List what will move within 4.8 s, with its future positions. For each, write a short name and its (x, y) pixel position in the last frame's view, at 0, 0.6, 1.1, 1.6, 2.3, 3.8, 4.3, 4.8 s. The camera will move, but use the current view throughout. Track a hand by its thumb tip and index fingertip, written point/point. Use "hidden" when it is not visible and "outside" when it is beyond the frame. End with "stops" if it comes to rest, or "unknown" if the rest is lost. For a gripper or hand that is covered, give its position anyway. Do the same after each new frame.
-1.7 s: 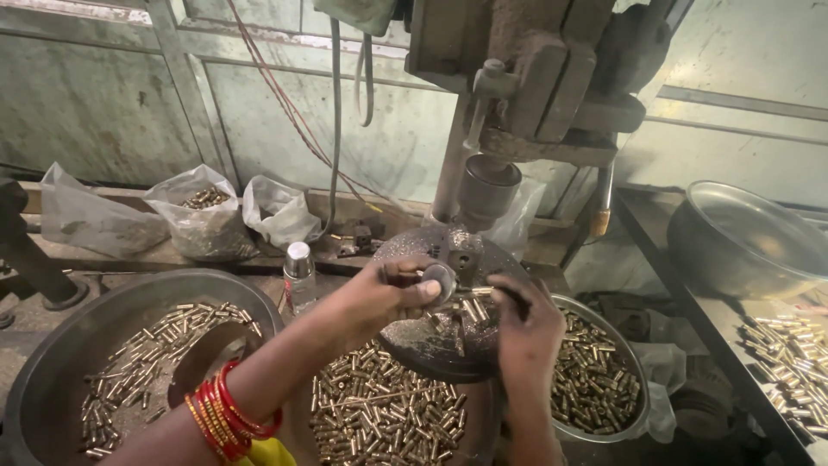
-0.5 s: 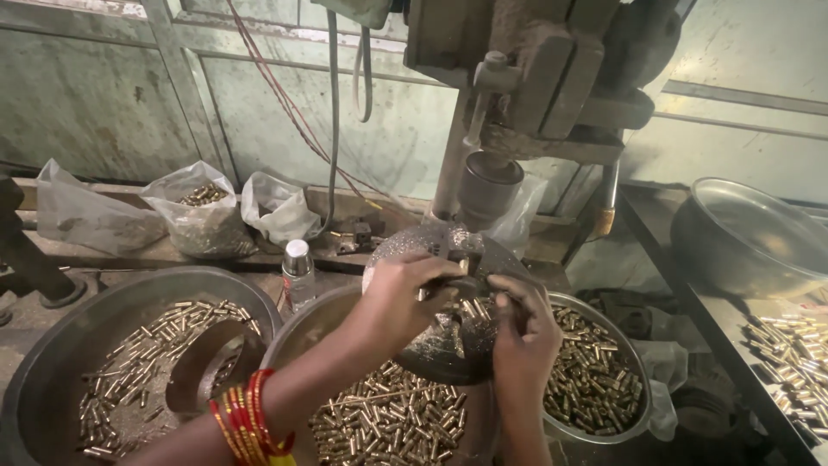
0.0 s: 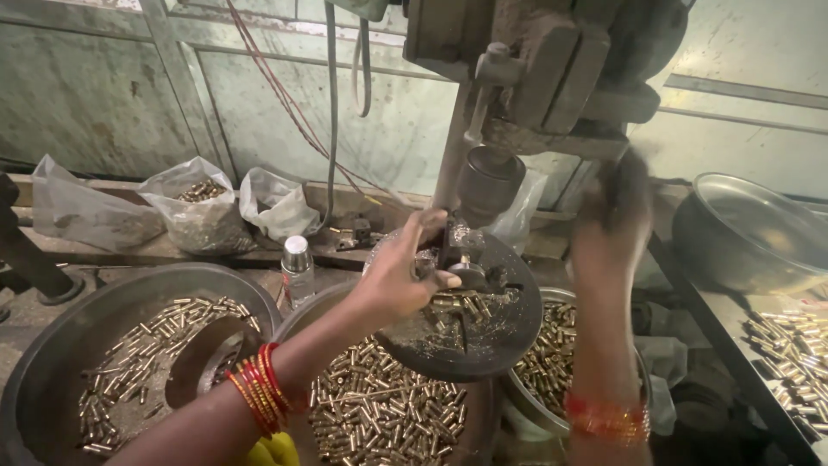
metal jig with round disc end: (466, 274) (471, 284) (475, 279) (456, 285) (452, 279) (468, 278) (478, 285) (483, 280)
left hand: (449, 279)/(441, 214) (454, 285)/(444, 226) (479, 291)/(482, 263) (463, 304)/(466, 284) (448, 281)/(463, 267) (464, 284)/(450, 218) (457, 286)/(453, 228) (480, 293)/(487, 265)
right hand: (598, 186)/(617, 151) (584, 146)/(589, 124) (549, 290)/(548, 295) (512, 324)/(518, 305) (543, 296)/(548, 278) (593, 179)/(601, 157) (594, 145)/(603, 118) (542, 359)/(543, 346)

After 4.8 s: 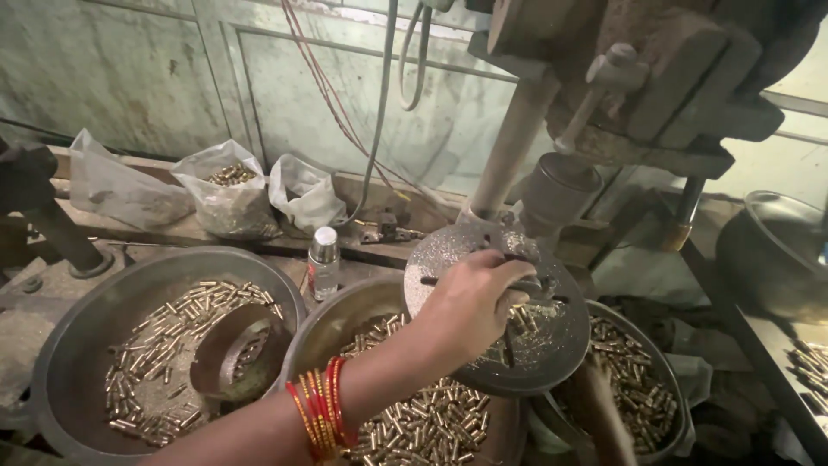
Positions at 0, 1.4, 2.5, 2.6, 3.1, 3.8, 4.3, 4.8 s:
metal jig with round disc end: (524, 283) (496, 284) (509, 302) (511, 301) (522, 288) (523, 291) (512, 283) (514, 282)
small brass pin: hidden (517, 307) (536, 301) (536, 292) hidden hidden hidden hidden
left hand: (519, 297)/(529, 268) (496, 296)/(503, 270) (502, 298)/(512, 293) (508, 304)/(516, 289) (513, 294)/(523, 275) (507, 294)/(500, 223) (492, 281)/(495, 234) (524, 298)/(524, 272)
right hand: (561, 365)/(562, 352) (550, 343)/(543, 308) (541, 317)/(555, 288) (544, 317)/(558, 286) (555, 317)/(554, 300) (654, 161)/(675, 132) (643, 205)/(659, 182) (567, 361)/(567, 343)

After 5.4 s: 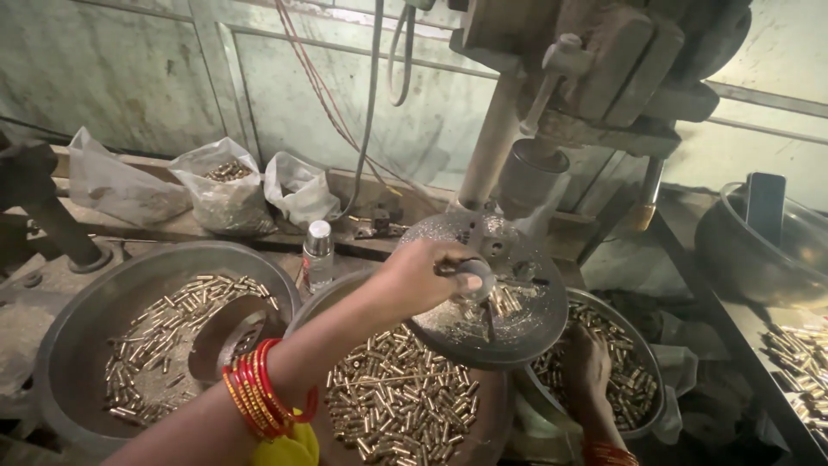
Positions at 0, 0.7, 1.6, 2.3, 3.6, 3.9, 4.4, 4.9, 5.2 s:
metal jig with round disc end: (475, 277) (498, 277) (486, 288) (496, 273) (500, 269) (499, 266) (501, 264) (458, 268) (454, 272)
small brass pin: hidden (538, 282) (514, 282) hidden hidden hidden hidden hidden hidden
left hand: (477, 285)/(481, 265) (492, 282)/(503, 268) (485, 293)/(489, 285) (488, 282)/(492, 263) (473, 272)/(489, 227) (499, 274)/(506, 249) (508, 276)/(514, 256) (458, 277)/(462, 263) (451, 273)/(457, 259)
right hand: (570, 339)/(566, 334) (554, 287)/(555, 269) (519, 292)/(528, 273) (531, 297)/(528, 284) (620, 185)/(621, 169) (554, 296)/(541, 297) (577, 378)/(553, 356) (547, 329)/(521, 328) (537, 309)/(531, 307)

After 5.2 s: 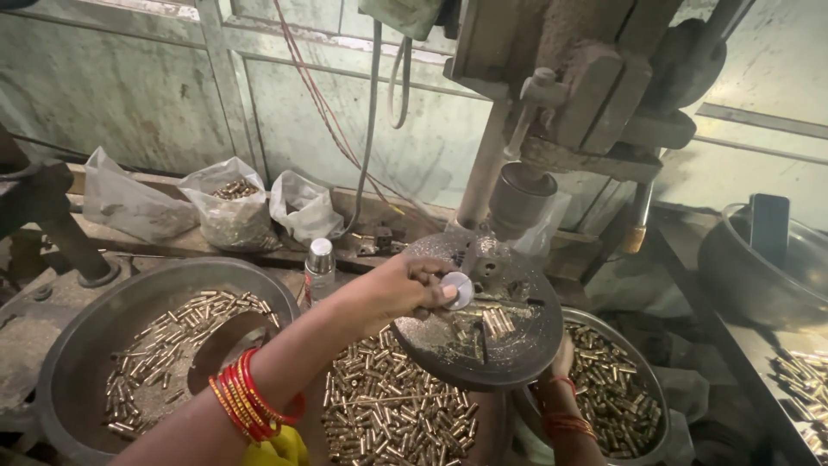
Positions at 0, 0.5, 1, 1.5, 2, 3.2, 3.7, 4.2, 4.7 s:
metal jig with round disc end: (455, 290) (452, 288) (470, 293) (479, 305) (475, 291) (498, 298) (502, 292) (505, 303) (476, 305)
small brass pin: hidden (583, 314) (497, 306) (503, 310) hidden hidden hidden hidden hidden
left hand: (452, 291)/(458, 276) (446, 289)/(454, 273) (460, 296)/(478, 287) (469, 306)/(485, 297) (471, 298)/(478, 276) (487, 299)/(474, 241) (491, 297)/(500, 275) (510, 312)/(517, 294) (479, 314)/(485, 294)
right hand: (542, 327)/(537, 325) (603, 324)/(601, 313) (507, 314)/(512, 297) (522, 311)/(522, 301) (526, 312)/(531, 290) (614, 171)/(617, 147) (589, 316)/(584, 314) (549, 359)/(552, 351) (593, 351)/(592, 328)

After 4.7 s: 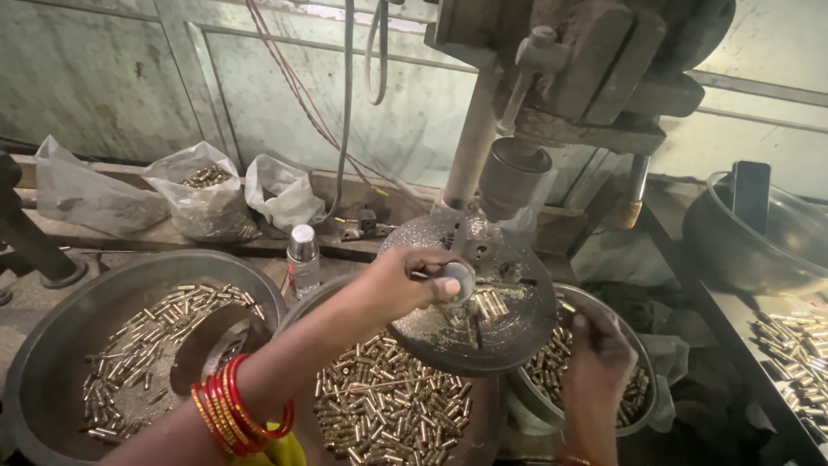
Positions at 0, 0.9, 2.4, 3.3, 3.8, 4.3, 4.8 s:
metal jig with round disc end: (455, 281) (469, 293) (487, 278) (483, 269) (465, 280) (449, 268) (485, 291)
small brass pin: (565, 307) (494, 297) hidden hidden hidden hidden hidden
left hand: (459, 290)/(464, 270) (467, 297)/(483, 283) (471, 281)/(460, 213) (481, 283)/(491, 256) (473, 295)/(479, 278) (452, 274)/(452, 248) (482, 295)/(494, 285)
right hand: (569, 319)/(568, 297) (510, 292)/(497, 288) (620, 133)/(629, 104) (544, 342)/(544, 333) (562, 335)/(551, 344) (561, 331)/(564, 323) (522, 311)/(529, 291)

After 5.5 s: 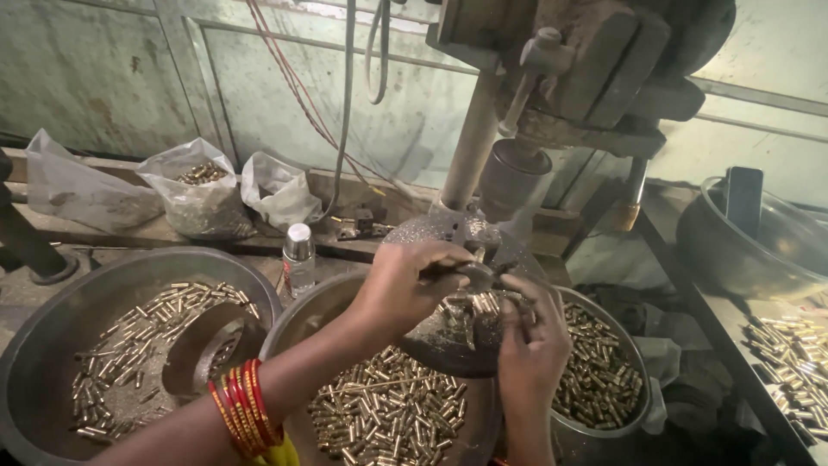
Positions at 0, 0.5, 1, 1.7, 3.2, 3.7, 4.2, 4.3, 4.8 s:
metal jig with round disc end: (475, 274) (485, 273) (484, 273) (484, 263) (440, 268) (458, 273) (463, 285) (462, 275) (481, 271)
left hand: (464, 284)/(470, 259) (466, 272)/(451, 211) (475, 276)/(463, 214) (472, 270)/(490, 246) (440, 269)/(449, 256) (453, 277)/(466, 264) (461, 290)/(472, 274) (461, 282)/(470, 263) (467, 279)/(467, 242)
right hand: (503, 303)/(507, 280) (567, 276)/(594, 250) (597, 164)/(611, 130) (560, 282)/(559, 270) (503, 284)/(510, 269) (497, 277)/(494, 272) (501, 277)/(491, 275) (504, 276)/(500, 263) (534, 279)/(535, 262)

